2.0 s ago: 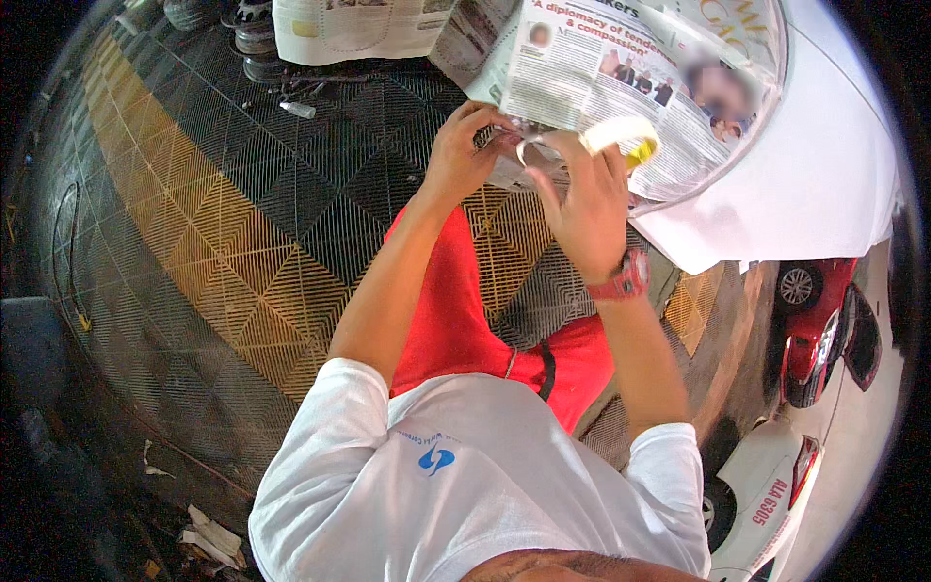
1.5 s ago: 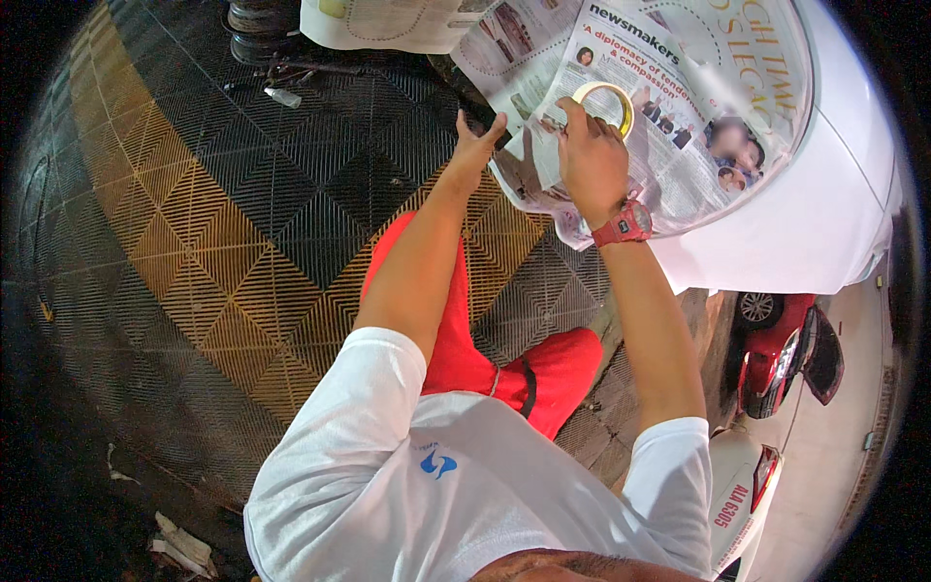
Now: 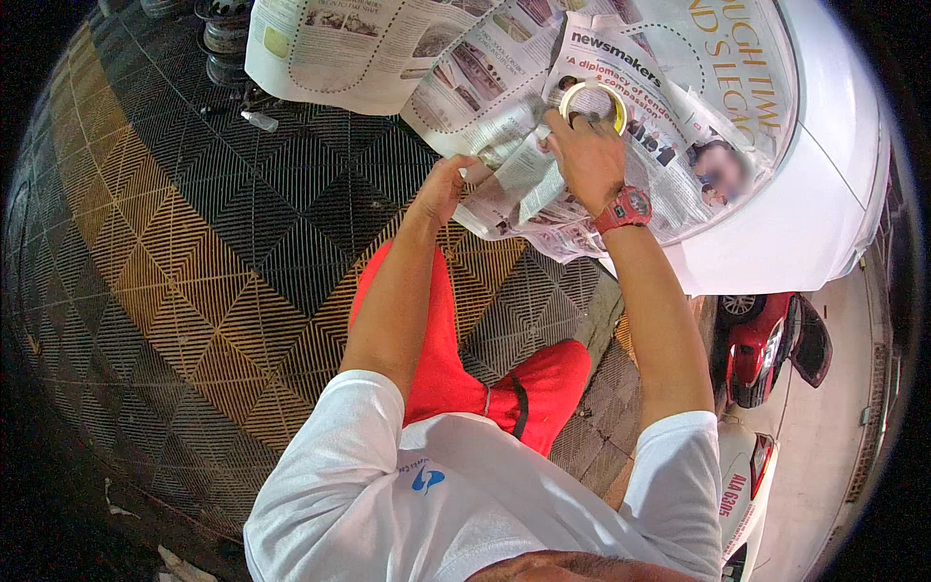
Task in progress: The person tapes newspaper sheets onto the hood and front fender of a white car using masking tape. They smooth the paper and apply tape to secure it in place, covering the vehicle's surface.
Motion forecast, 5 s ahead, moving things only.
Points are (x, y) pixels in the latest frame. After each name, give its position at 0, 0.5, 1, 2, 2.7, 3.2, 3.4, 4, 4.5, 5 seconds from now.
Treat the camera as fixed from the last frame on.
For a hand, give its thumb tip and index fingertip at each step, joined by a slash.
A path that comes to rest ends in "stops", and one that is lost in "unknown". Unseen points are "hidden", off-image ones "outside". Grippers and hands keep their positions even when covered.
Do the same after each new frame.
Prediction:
roll of masking tape: (594, 109) (587, 115) (593, 122) (600, 105) (609, 142) (520, 276) (513, 298) (646, 219) (565, 81) (543, 81)
left hand: (471, 159)/(484, 157) (475, 161)/(486, 157) (472, 162)/(484, 162) (474, 171)/(480, 164) (458, 159)/(463, 157) (507, 274)/(507, 259) (508, 279)/(503, 272) (512, 231)/(527, 222) (468, 140)/(463, 141) (484, 163)/(488, 163)
right hand: (552, 141)/(554, 120) (525, 142)/(544, 124) (532, 142)/(548, 126) (543, 127)/(561, 109) (552, 162)/(567, 126) (514, 302)/(537, 241) (508, 314)/(514, 277) (569, 230)/(589, 218) (532, 124)/(517, 100) (522, 113)/(515, 92)

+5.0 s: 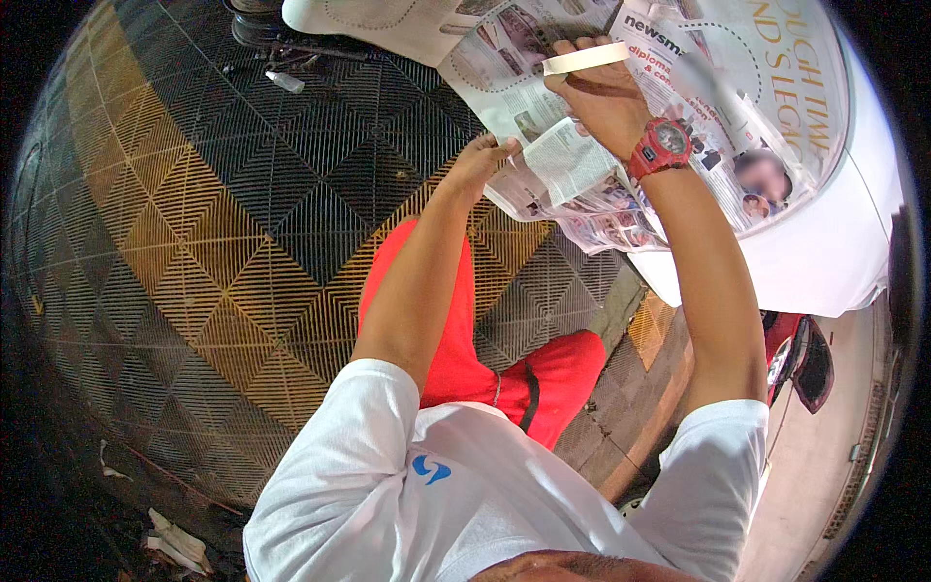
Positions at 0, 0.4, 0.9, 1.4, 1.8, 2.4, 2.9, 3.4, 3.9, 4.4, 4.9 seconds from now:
roll of masking tape: (586, 60) (598, 65) (574, 109) (546, 304) (538, 326) (533, 313) (625, 307) (813, 397) (884, 352) hidden hidden
left hand: (515, 138)/(520, 139) (514, 146)/(519, 149) (497, 139)/(501, 139) (517, 247)/(518, 233) (529, 320)/(530, 311) (538, 297)/(530, 289) (614, 189)/(611, 166) unknown
right hand: (562, 90)/(555, 67) (564, 78)/(560, 53) (539, 103)/(546, 81) (530, 321)/(559, 287) (524, 336)/(552, 300) (535, 316)/(539, 289) (627, 326)/(621, 285) (819, 407)/(810, 367) unknown

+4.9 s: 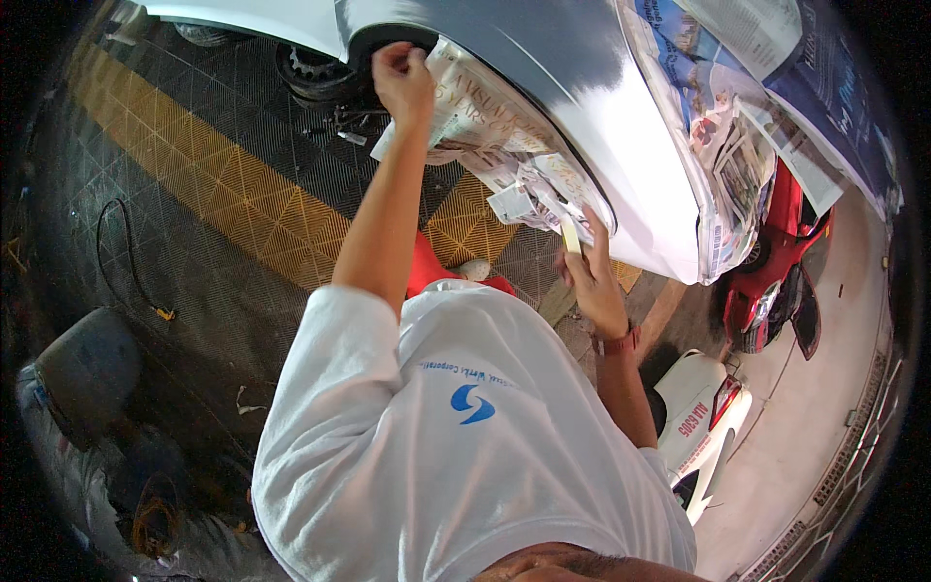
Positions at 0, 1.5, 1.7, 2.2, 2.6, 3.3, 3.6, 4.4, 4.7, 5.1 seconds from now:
roll of masking tape: (572, 237) (606, 190) (607, 194) (607, 196) (606, 198) (599, 204) (613, 190) (615, 189) (577, 238) (631, 225)
left hand: (426, 57)/(415, 53) (435, 37)/(439, 41) (448, 41)/(440, 44) (448, 39)/(440, 41) (448, 38)/(440, 41) (451, 41)/(444, 38) (452, 41)/(443, 36) (467, 49)/(444, 39) (459, 46)/(438, 37) (458, 46)/(435, 34)
right hand: (573, 248)/(585, 209) (605, 175)/(603, 186) (607, 177)/(604, 187) (610, 172)/(606, 183) (609, 173)/(604, 185) (591, 198)/(596, 197) (607, 177)/(608, 186) (609, 177)/(614, 185) (589, 241)/(589, 231) (627, 218)/(626, 225)

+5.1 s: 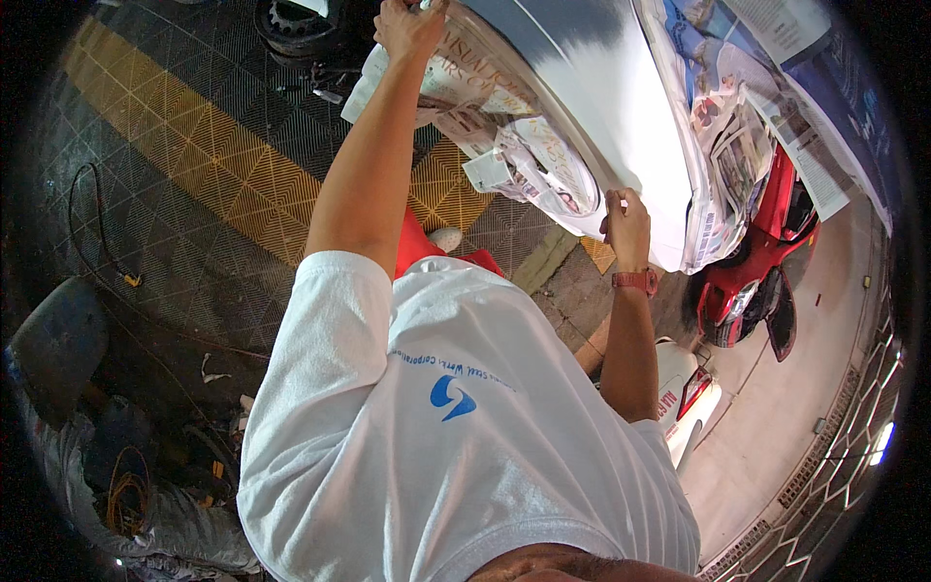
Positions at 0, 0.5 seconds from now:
left hand: outside (450, 12)/outside

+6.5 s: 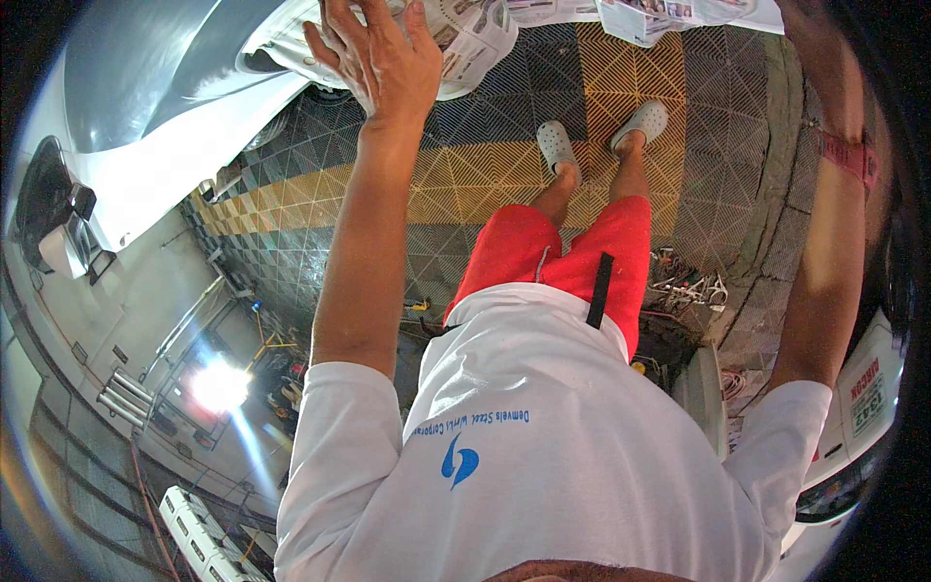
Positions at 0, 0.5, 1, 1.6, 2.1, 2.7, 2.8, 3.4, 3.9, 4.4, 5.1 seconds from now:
left hand: (408, 5)/outside (433, 5)/outside (436, 16)/outside (456, 12)/outside (473, 7)/outside (489, 8)/outside (492, 8)/outside (516, 4)/outside (529, 3)/outside (554, 4)/outside (587, 6)/outside

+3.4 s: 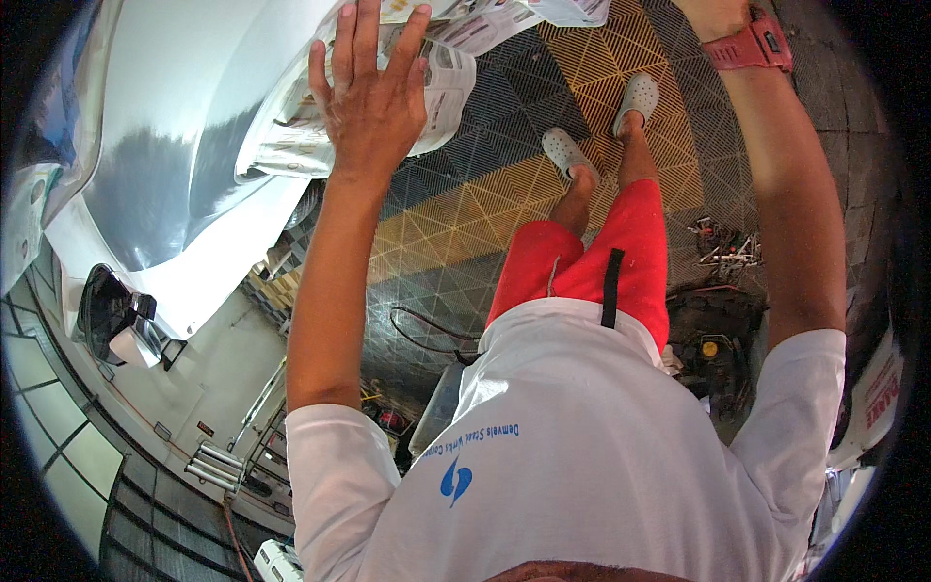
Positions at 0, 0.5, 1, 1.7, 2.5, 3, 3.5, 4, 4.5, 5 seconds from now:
left hand: (421, 63)/(430, 12) (430, 57)/(441, 6) (449, 48)/outside (480, 34)/outside unknown

